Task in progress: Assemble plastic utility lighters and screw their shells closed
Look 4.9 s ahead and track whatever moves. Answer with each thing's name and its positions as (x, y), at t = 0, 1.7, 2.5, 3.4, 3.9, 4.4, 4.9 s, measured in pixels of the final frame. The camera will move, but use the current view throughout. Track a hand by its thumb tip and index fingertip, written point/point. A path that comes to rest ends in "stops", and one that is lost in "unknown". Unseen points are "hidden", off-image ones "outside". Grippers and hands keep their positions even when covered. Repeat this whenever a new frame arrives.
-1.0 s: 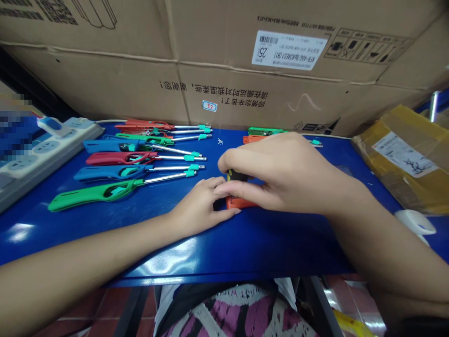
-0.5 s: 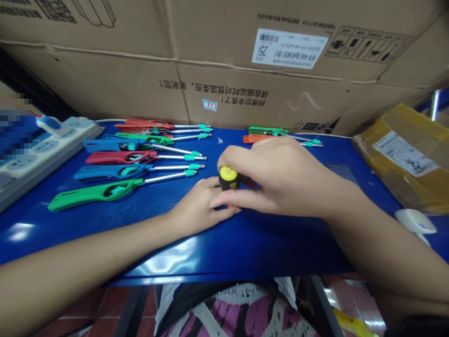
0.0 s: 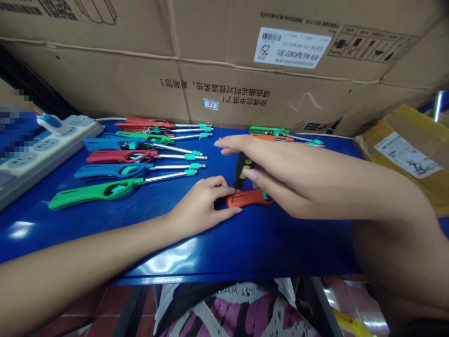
assembled orange utility lighter: (253, 197) hidden (249, 197) (220, 131) (212, 121) (247, 127) (270, 131)
black and yellow screwdriver: (241, 173) (241, 177) (267, 143) (282, 134) hidden hidden hidden
orange shell cover half: (267, 138) (267, 138) (267, 138) (267, 138) (267, 138) (267, 138) (290, 157)
orange shell base half: hidden hidden (274, 141) (274, 141) (274, 141) (274, 141) (279, 163)
right hand: (250, 173)/(219, 160) (228, 189)/(241, 184) (277, 141)/(274, 141) (278, 133)/(281, 124) unknown

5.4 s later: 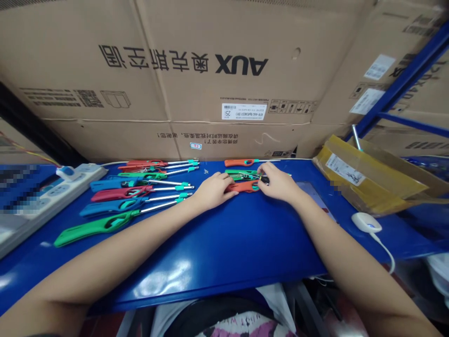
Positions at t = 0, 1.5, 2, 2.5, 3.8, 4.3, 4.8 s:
orange shell cover half: (243, 186) (223, 217) (220, 210) (221, 210) (217, 209) (217, 208) (220, 206)
orange shell base half: (243, 190) (222, 220) (219, 218) (222, 223) (227, 234) stops
clear gas tank: hidden hidden hidden (216, 223) (215, 205) (214, 225) (214, 225)
teal plastic trigger: hidden (237, 222) (234, 221) (240, 223) (233, 207) (234, 208) (242, 207)
metal nozzle tube with wires: hidden hidden (252, 210) hidden (250, 204) (248, 211) (246, 218)
left hand: (237, 193)/(232, 189) (209, 226)/(216, 215) (210, 220)/(215, 210) (211, 223)/(209, 214) (207, 209)/(208, 209) (207, 219)/(210, 216) (206, 214)/(209, 213)
right hand: (261, 181)/(258, 176) (241, 230)/(234, 212) (238, 216)/(236, 212) (238, 206)/(238, 206) (249, 206)/(249, 206) (238, 209)/(241, 208) (243, 212)/(246, 209)

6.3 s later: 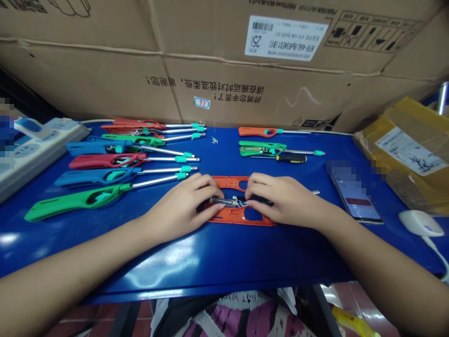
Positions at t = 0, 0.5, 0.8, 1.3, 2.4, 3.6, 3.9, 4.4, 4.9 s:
orange shell base half: (239, 216) (239, 216) (239, 216) (239, 216) (239, 216) (224, 212) (222, 214) (227, 212) (227, 209)
clear gas tank: (223, 201) (228, 201) (228, 204) (231, 205) (216, 194) (219, 197) stops
metal nozzle tube with wires: (281, 198) (280, 199) (279, 200) (279, 199) (267, 198) (264, 200) (276, 204) stops
left hand: (221, 204)/(223, 202) (221, 205)/(230, 200) (224, 211)/(234, 205) (224, 210)/(231, 206) (218, 198)/(223, 194) (213, 221)/(209, 211) (207, 222)/(207, 212) (212, 219)/(210, 212) (210, 219)/(217, 210)
right hand: (249, 204)/(248, 200) (245, 204)/(246, 205) (245, 206)/(248, 209) (249, 205)/(254, 214) (253, 202)/(249, 198) (247, 204)/(247, 202) (269, 204)/(267, 200) (268, 206)/(270, 205) (269, 207)/(269, 209)

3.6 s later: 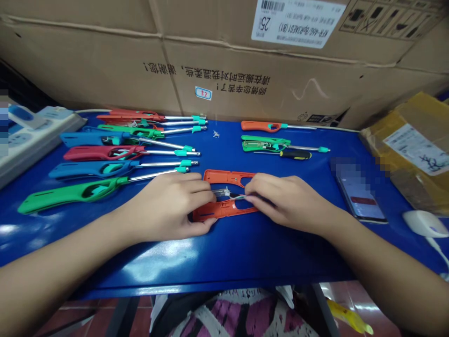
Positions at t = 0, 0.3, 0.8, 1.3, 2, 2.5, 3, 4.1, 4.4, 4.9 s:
orange shell base half: (226, 209) (224, 211) (229, 209) (229, 206) (231, 204) (229, 204) (234, 202) stops
metal nozzle tube with wires: (267, 198) (280, 201) (276, 199) (277, 201) (275, 203) (270, 206) stops
left hand: (214, 218)/(210, 207) (207, 218)/(207, 208) (212, 215)/(210, 207) (211, 215)/(218, 206) (212, 214)/(221, 205) (220, 215)/(227, 198) (222, 210)/(234, 199) (225, 214)/(235, 209) stops
right hand: (250, 200)/(250, 198) (273, 201)/(270, 198) (271, 203)/(273, 203) (272, 204)/(272, 206) (271, 205)/(275, 209) (260, 209)/(257, 210) (260, 206)/(257, 205) (263, 208)/(256, 206) (265, 209)/(258, 206) (264, 211)/(256, 212)

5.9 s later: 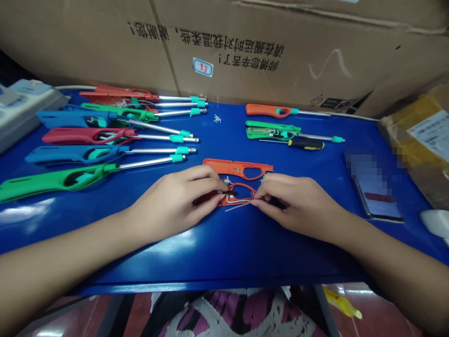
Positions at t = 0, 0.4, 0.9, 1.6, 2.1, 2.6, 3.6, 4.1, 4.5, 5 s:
teal plastic trigger: (266, 178) (266, 178) (266, 178) (266, 178) (266, 178) (268, 177) (238, 197) stops
right hand: (256, 200)/(258, 204) (258, 204)/(256, 201) (261, 198)/(257, 200) (236, 182)/(229, 180) (272, 181)/(271, 170) (275, 181)/(277, 178) (250, 204)/(251, 205) stops

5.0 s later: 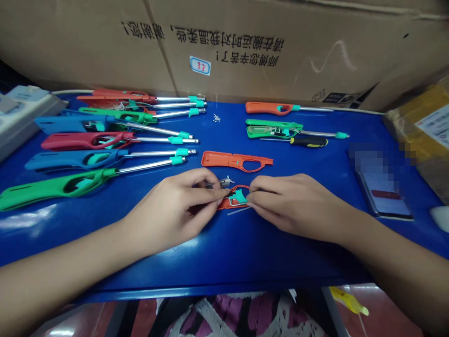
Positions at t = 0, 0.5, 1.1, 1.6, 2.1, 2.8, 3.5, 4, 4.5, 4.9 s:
left hand: (221, 201)/(232, 203) (220, 196)/(228, 195) (222, 202)/(228, 200) (225, 212)/(225, 202) (223, 211)/(224, 199) (224, 216)/(237, 208) (221, 215)/(236, 209) (221, 215)/(237, 207) (219, 197)/(235, 193) (216, 185)/(212, 180)
right hand: (254, 204)/(253, 206) (255, 203)/(256, 206) (253, 204)/(254, 206) (252, 201)/(252, 207) (251, 200)/(252, 205) (264, 207)/(259, 210) (256, 211)/(252, 212) (265, 205)/(258, 206) (263, 194)/(266, 200) (267, 193)/(271, 199)

